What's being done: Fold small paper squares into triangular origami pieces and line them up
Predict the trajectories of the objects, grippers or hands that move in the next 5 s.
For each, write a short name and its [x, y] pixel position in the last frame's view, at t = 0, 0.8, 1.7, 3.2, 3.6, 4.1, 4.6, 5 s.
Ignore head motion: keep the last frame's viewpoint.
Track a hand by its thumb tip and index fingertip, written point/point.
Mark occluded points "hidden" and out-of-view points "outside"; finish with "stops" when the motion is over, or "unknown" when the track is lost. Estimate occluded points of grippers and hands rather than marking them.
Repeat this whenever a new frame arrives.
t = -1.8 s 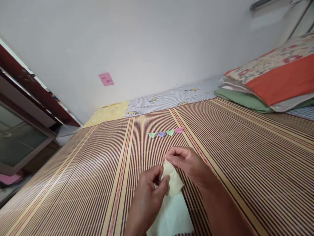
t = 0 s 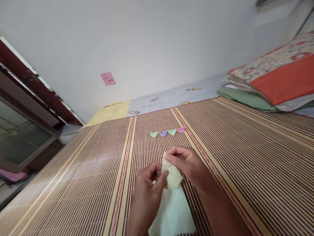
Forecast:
pale yellow origami paper: [172, 174] [159, 167] [149, 158] [155, 164] [157, 163] [160, 165] [167, 151] [159, 153]
left hand: [168, 169]/[166, 181] [158, 166]/[156, 174] [152, 158]/[149, 157] [159, 161]/[159, 163] [161, 161]/[162, 161] [168, 165]/[168, 164] [159, 158]/[161, 164] [158, 157]/[158, 165]
right hand: [165, 155]/[167, 162] [164, 167]/[169, 174] [150, 160]/[151, 165] [163, 158]/[160, 158] [165, 157]/[165, 163] [167, 158]/[168, 166] [173, 146]/[174, 151] [165, 149]/[166, 155]

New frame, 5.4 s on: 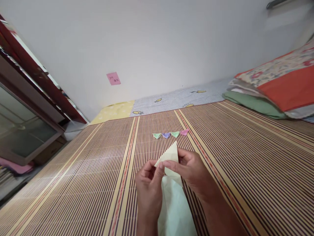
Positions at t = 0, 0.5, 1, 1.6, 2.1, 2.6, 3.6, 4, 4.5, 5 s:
pale yellow origami paper: [170, 159] [176, 166] [169, 164] [172, 179] [158, 165] [162, 161] [162, 163] [162, 172] [154, 166] [153, 165]
left hand: [164, 162]/[164, 168] [169, 164]/[169, 173] [164, 162]/[163, 170] [170, 166]/[172, 176] [155, 160]/[154, 154] [157, 159]/[156, 152] [154, 155]/[160, 157] [157, 160]/[159, 159] [151, 157]/[150, 152] [152, 156]/[151, 155]
right hand: [164, 161]/[164, 160] [169, 156]/[170, 156] [174, 152]/[174, 150] [169, 163]/[170, 170] [170, 156]/[168, 155] [166, 164]/[164, 164] [168, 160]/[164, 166] [163, 160]/[158, 163] [168, 154]/[169, 162] [161, 160]/[164, 163]

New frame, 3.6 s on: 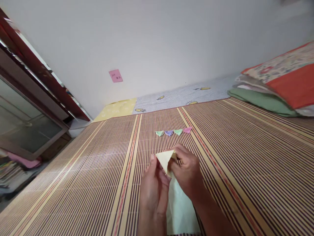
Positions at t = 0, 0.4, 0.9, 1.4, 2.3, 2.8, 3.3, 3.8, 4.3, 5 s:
pale yellow origami paper: [165, 160] [165, 169] [157, 163] [156, 162] [160, 161] [155, 159] [156, 158] [153, 158] [155, 157] [158, 157]
left hand: [157, 152]/[163, 154] [160, 157]/[161, 156] [154, 153]/[152, 149] [155, 153]/[154, 152] [159, 155]/[159, 154] [158, 155]/[157, 151] [156, 153]/[154, 149] [153, 152]/[153, 146] [155, 153]/[158, 154] [158, 155]/[164, 161]
right hand: [171, 157]/[167, 163] [166, 157]/[161, 160] [171, 151]/[172, 160] [164, 157]/[167, 160] [165, 158]/[172, 166] [163, 159]/[167, 166] [166, 155]/[164, 153] [165, 154]/[161, 152] [165, 154]/[160, 145] [168, 153]/[168, 159]

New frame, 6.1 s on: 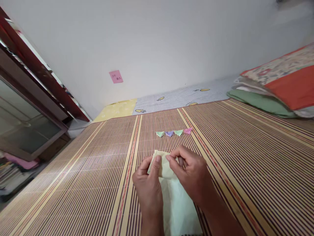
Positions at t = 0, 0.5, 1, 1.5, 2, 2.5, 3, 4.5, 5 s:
pale yellow origami paper: [162, 165] [161, 164] [165, 171] [163, 168] [163, 168] [163, 169] [156, 163] [160, 161] [163, 163]
left hand: [160, 156]/[161, 158] [157, 155]/[158, 158] [167, 161]/[164, 164] [163, 161]/[160, 164] [159, 160]/[162, 164] [165, 162]/[166, 164] [151, 159]/[152, 159] [155, 160]/[159, 158] [163, 163]/[169, 171]
right hand: [171, 155]/[173, 164] [167, 156]/[169, 162] [167, 158]/[167, 151] [168, 160]/[174, 168] [168, 158]/[168, 161] [169, 158]/[167, 162] [170, 160]/[168, 161] [166, 161]/[163, 163] [166, 162]/[165, 171]

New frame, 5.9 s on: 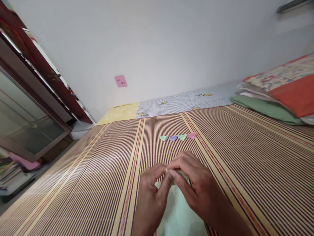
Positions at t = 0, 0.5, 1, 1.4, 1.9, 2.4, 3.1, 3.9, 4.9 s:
pale yellow origami paper: [170, 174] [172, 175] [174, 174] [171, 168] [179, 174] [171, 161] [182, 165] [177, 167] [160, 163]
left hand: [174, 172]/[180, 180] [168, 172]/[175, 175] [169, 170]/[172, 176] [168, 168]/[167, 176] [178, 175]/[183, 191] [176, 164]/[179, 168] [182, 168]/[187, 181] [180, 169]/[179, 162] [164, 159]/[163, 158]
right hand: [174, 169]/[171, 177] [174, 167]/[177, 175] [177, 161]/[177, 170] [174, 160]/[175, 160] [182, 154]/[184, 169] [176, 157]/[182, 167] [179, 154]/[182, 163] [184, 150]/[182, 157] [179, 154]/[168, 147]

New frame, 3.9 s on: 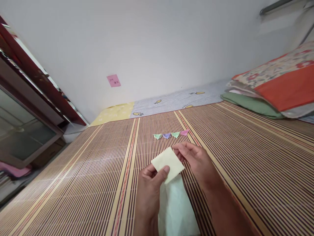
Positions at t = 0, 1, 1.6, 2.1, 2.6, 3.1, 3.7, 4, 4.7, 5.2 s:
pale yellow origami paper: [168, 165] [152, 161] [155, 160] [154, 160] [147, 159] [150, 156] [152, 154] [154, 153] [154, 154] [159, 151]
left hand: [171, 166]/[170, 159] [156, 157]/[155, 156] [160, 160]/[157, 160] [161, 162]/[156, 161] [152, 157]/[150, 162] [159, 158]/[155, 163] [161, 158]/[158, 169] [160, 158]/[160, 170] [163, 158]/[157, 153] [154, 157]/[158, 164]
right hand: [174, 147]/[173, 154] [169, 152]/[159, 145] [167, 155]/[162, 145] [163, 158]/[164, 161] [157, 160]/[159, 172] [160, 158]/[163, 167] [160, 155]/[165, 168] [163, 155]/[168, 168] [162, 153]/[166, 155] [163, 151]/[161, 156]

